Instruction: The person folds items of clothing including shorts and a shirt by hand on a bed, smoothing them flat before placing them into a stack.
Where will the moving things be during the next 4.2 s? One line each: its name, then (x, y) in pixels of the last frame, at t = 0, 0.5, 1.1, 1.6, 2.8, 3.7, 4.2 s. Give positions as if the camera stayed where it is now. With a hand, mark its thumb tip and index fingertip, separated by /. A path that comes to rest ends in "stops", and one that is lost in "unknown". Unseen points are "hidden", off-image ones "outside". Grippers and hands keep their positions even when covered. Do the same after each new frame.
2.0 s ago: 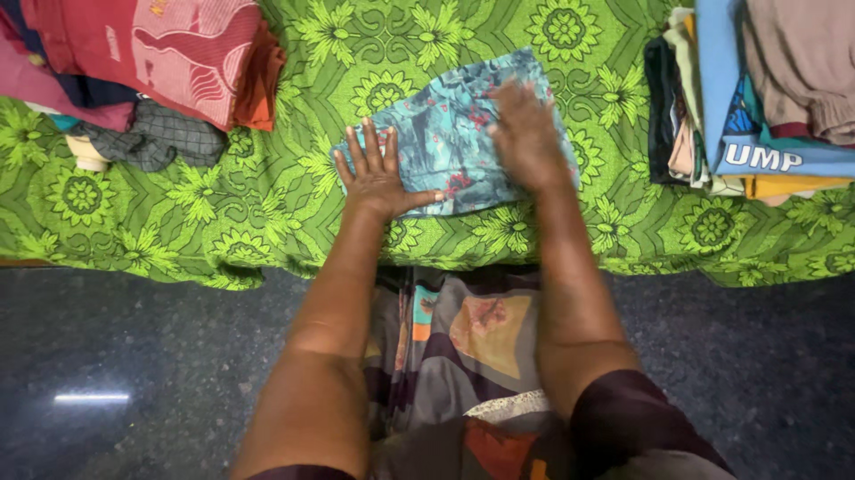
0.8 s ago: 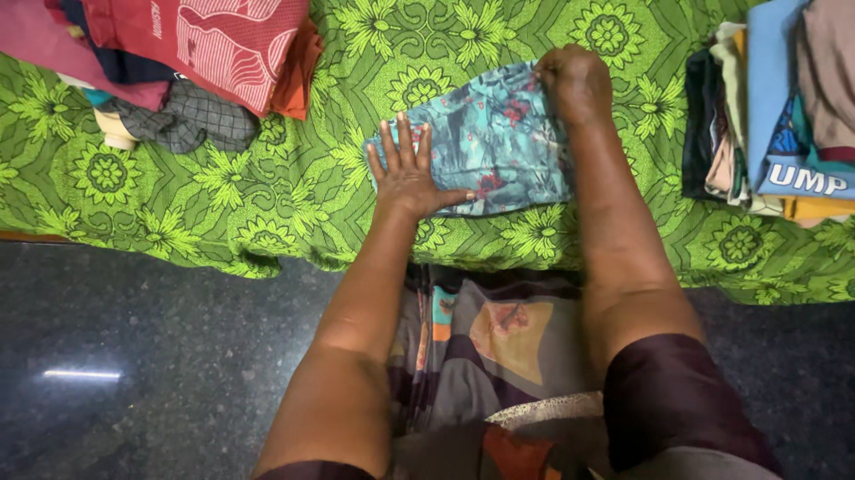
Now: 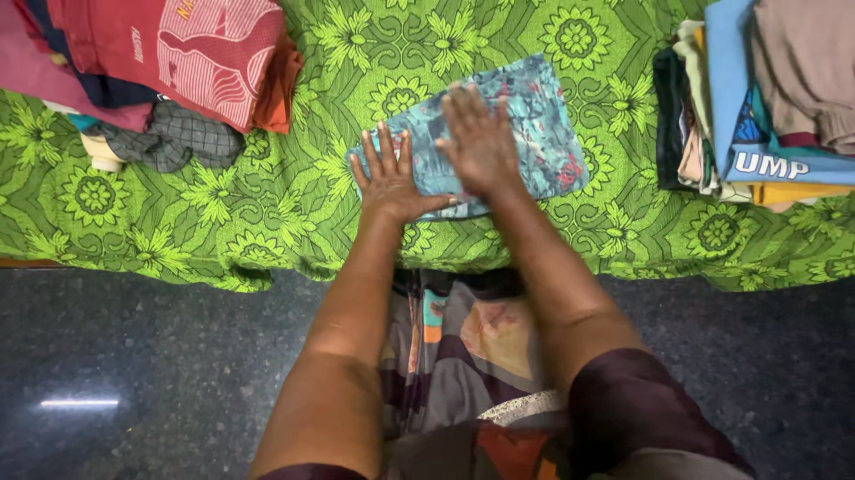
teal patterned shorts: (473, 140) (473, 140) (473, 140) (473, 140) (477, 136) (493, 141) (489, 132)
left hand: (457, 202)/(403, 129) (458, 200)/(404, 126) (459, 200)/(405, 126) (458, 197)/(402, 122) (376, 153)/(357, 152) (473, 121)/(452, 105) (530, 139)/(515, 113)
right hand: (435, 138)/(444, 93) (549, 85)/(577, 52) (513, 135)/(529, 93) (591, 151)/(615, 126) (594, 155)/(616, 129) (587, 156)/(612, 132) (587, 155)/(614, 130)

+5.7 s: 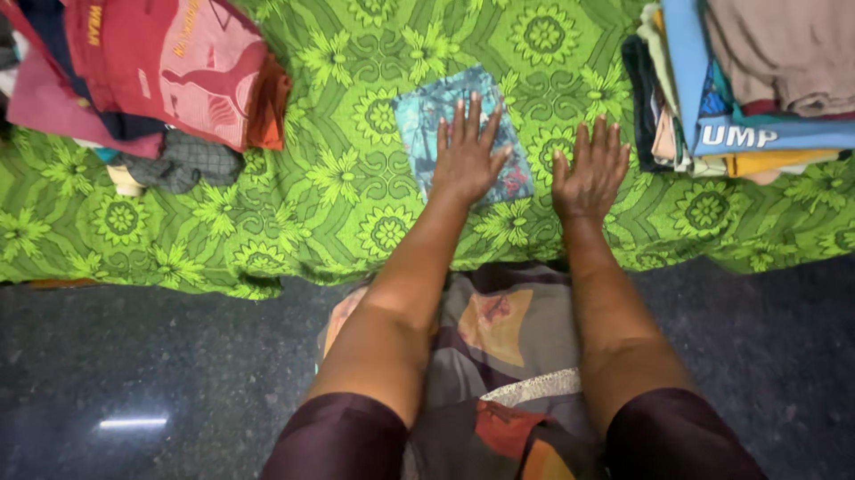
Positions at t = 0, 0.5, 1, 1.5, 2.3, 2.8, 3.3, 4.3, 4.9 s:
teal patterned shorts: (462, 139) (462, 139) (462, 139) (462, 139) (469, 137) (488, 122) (563, 100) (794, 32) (794, 32)
left hand: (509, 146)/(496, 105) (416, 180)/(378, 145) (432, 200)/(377, 148) (431, 200)/(376, 146) (409, 185)/(382, 147) (415, 185)/(385, 146) (416, 183)/(385, 147) (413, 196)/(382, 159) (294, 128)/(227, 86)
right hand: (557, 150)/(583, 122) (558, 148)/(583, 120) (407, 167)/(405, 130) (404, 130)/(417, 91) (410, 169)/(421, 152) (514, 147)/(509, 124) unknown

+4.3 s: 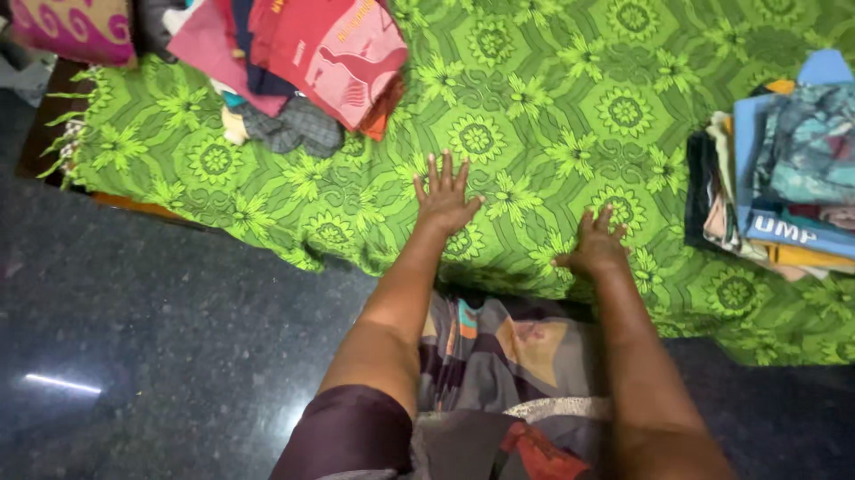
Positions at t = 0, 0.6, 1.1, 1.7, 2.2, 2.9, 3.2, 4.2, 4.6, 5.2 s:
red printed shorts: (331, 51) (331, 51) (327, 46) (323, 51) (565, 96) (522, 166) (517, 169) (460, 184) stops
left hand: (482, 197)/(464, 159) (412, 105)/(380, 51) (368, 54)/(362, 49) outside (490, 62)/(515, 48) (565, 160)/(560, 140) (585, 173)/(570, 125) (342, 173)/(340, 166) (351, 182)/(337, 176) (359, 187)/(341, 168)
right hand: (551, 262)/(591, 207) (557, 268)/(600, 210) (562, 268)/(604, 211) (561, 266)/(604, 209) (557, 260)/(600, 202) (558, 242)/(601, 184) (555, 240)/(601, 184) (553, 254)/(595, 195) (560, 203)/(581, 207) (535, 206)/(564, 199)

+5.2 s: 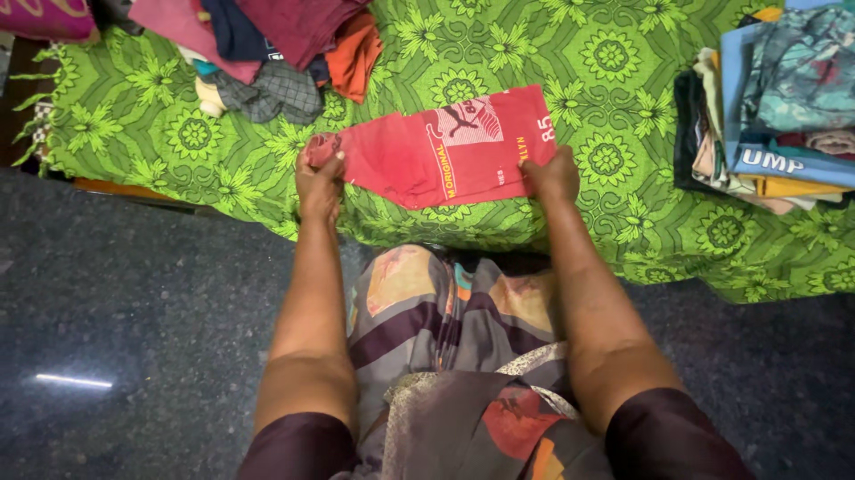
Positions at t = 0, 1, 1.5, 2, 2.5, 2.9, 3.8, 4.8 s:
red printed shorts: (441, 152) (503, 121) (503, 121) (503, 121) (501, 120) (501, 115) (501, 115) (500, 129)
left hand: (339, 155)/(318, 136) (385, 105)/(357, 86) (457, 122)/(439, 89) (455, 120)/(440, 87) (455, 125)/(440, 90) stops
right hand: (523, 166)/(551, 158) (632, 153)/(653, 139) (470, 133)/(486, 102) (591, 98)/(614, 79) (593, 56)/(589, 59) (600, 59)/(595, 57) (596, 72)/(622, 52) (641, 131)/(650, 122)

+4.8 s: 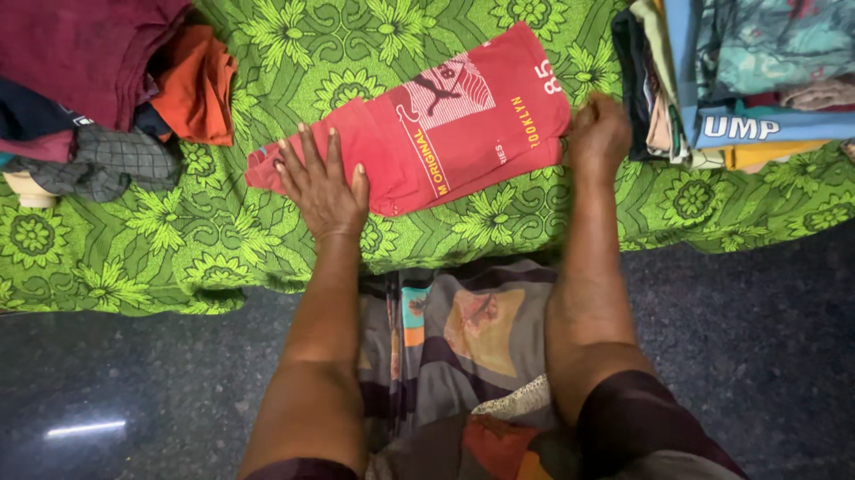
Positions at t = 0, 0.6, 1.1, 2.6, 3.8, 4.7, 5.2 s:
left hand: (362, 167)/(330, 130) (362, 167)/(331, 130) (362, 166)/(331, 130) (360, 169)/(328, 130) (328, 173)/(293, 140) (326, 175)/(304, 139) (333, 176)/(305, 139)
right hand: (583, 108)/(592, 92) (574, 104)/(577, 111) (581, 112)/(594, 105) (378, 175)/(378, 126) (458, 127)/(483, 83) (314, 159)/(325, 109) (405, 104)/(420, 57)

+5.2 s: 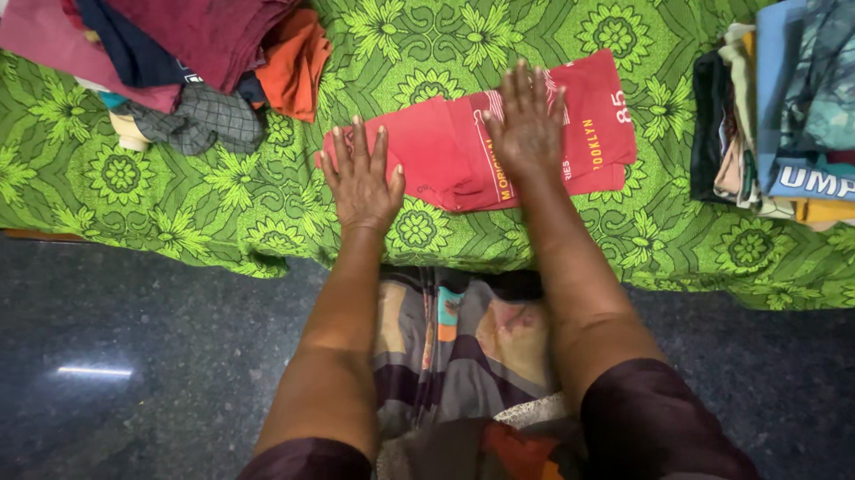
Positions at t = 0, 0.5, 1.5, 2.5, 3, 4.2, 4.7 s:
right hand: (485, 110)/(508, 69) (550, 94)/(579, 58) (475, 160)/(499, 119) (475, 173)/(475, 172) (476, 184)/(489, 163) (452, 173)/(461, 174) (456, 180)/(464, 154)

